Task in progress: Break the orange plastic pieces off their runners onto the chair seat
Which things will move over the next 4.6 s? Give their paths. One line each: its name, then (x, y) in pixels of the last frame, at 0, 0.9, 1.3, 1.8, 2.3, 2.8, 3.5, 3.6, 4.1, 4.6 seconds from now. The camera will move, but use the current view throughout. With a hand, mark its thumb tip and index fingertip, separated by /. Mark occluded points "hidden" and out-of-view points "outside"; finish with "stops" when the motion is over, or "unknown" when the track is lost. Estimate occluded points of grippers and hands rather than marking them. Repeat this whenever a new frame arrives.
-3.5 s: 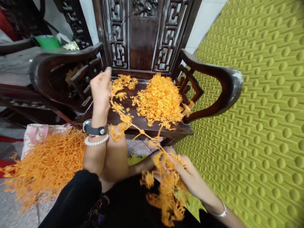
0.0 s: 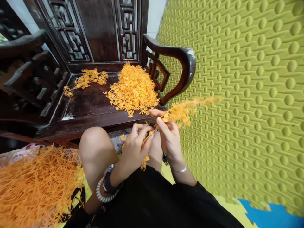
orange plastic runner sprig: (161, 124) (149, 143) (125, 94) (126, 110) (139, 120) (135, 129) (121, 128) (122, 125) (124, 134) (132, 127)
left hand: (153, 137)/(154, 132) (136, 104)/(137, 117) (133, 103)/(129, 102) (114, 98)/(118, 99) (131, 104)/(130, 116) (119, 101)/(118, 112) (110, 108)/(111, 118) (111, 108)/(112, 117) (111, 107)/(115, 113) (127, 104)/(129, 113)
right hand: (158, 118)/(152, 117) (132, 53)/(142, 64) (128, 46)/(113, 64) (131, 69)/(125, 73) (142, 74)/(146, 73) (132, 58)/(136, 65) (138, 62)/(140, 64) (137, 67)/(141, 69) (139, 64)/(132, 64) (120, 82)/(128, 92)

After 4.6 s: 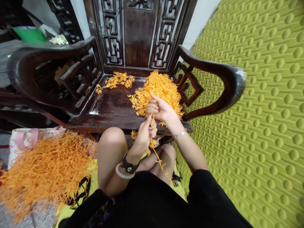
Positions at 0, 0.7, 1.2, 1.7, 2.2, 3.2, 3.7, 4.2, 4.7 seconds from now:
orange plastic runner sprig: (151, 139) (144, 140) (143, 144) (144, 137) (136, 151) (151, 141) (149, 141) (151, 154) (143, 159)
left hand: (152, 115)/(152, 125) (137, 108)/(135, 117) (138, 107)/(135, 116) (140, 110)/(138, 117) (134, 113)/(134, 120) unknown
right hand: (149, 92)/(155, 103) (132, 70)/(142, 81) (137, 66)/(147, 73) (141, 62)/(150, 64) (166, 64)/(166, 73) (142, 103)/(141, 110) (154, 80)/(162, 89) (173, 61)/(178, 69) (156, 83)/(164, 83)

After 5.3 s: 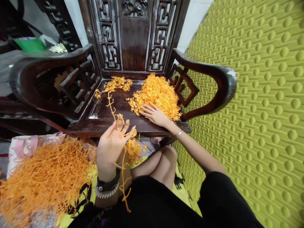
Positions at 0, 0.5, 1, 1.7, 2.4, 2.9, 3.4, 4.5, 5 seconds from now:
orange plastic runner sprig: (128, 146) (130, 144) (133, 144) (149, 147) (171, 156) (185, 168) (156, 153) (159, 162) (215, 153)
left hand: (117, 124)/(118, 119) (118, 123)/(121, 118) (121, 121)/(125, 112) (115, 124)/(118, 122) (135, 168)/(133, 148) (148, 168)/(151, 178) (142, 148)/(142, 148) (156, 169)/(151, 139) (142, 154)/(146, 144)
right hand: (146, 119)/(139, 114) (153, 124)/(148, 117) (160, 128)/(158, 109) (174, 127)/(171, 132) (197, 122)/(194, 133) (247, 135)/(238, 147) (171, 156)/(163, 140) (153, 151)/(151, 145) (208, 134)/(193, 135)

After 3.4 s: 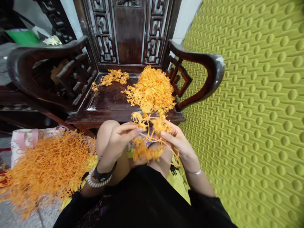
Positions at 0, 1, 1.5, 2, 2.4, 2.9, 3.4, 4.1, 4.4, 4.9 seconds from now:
orange plastic runner sprig: (150, 133) (152, 140) (202, 130) (144, 132) (142, 139) (164, 136) (169, 142) (163, 142) (167, 141) (160, 167)
left hand: (138, 129)/(137, 129) (150, 145)/(146, 122) (137, 134)/(141, 127) (137, 120)/(143, 127) (120, 114)/(131, 127) (162, 147)/(156, 131) (151, 138)/(146, 146) (140, 144)/(141, 152) (133, 144)/(139, 145) (151, 135)/(152, 137)
right hand: (163, 134)/(157, 122) (146, 128)/(145, 126) (196, 113)/(185, 117) (171, 120)/(171, 130) (147, 134)/(150, 146) (158, 130)/(157, 130) (174, 125)/(163, 124) (178, 130)/(172, 142) (194, 130)/(184, 141) (171, 148)/(165, 143)

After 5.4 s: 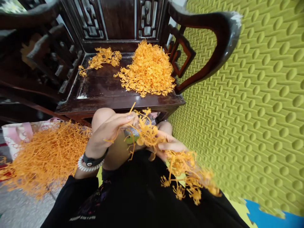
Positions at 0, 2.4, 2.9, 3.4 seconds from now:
orange plastic runner sprig: (169, 152) (138, 137) (147, 125) (122, 112)
left hand: (132, 116)/(128, 128) (93, 144)/(97, 121) (87, 92)/(93, 100) (72, 92)/(73, 92)
right hand: (159, 145)/(145, 138) (160, 133)/(155, 133) (170, 125)/(166, 124) (139, 139)/(143, 117)

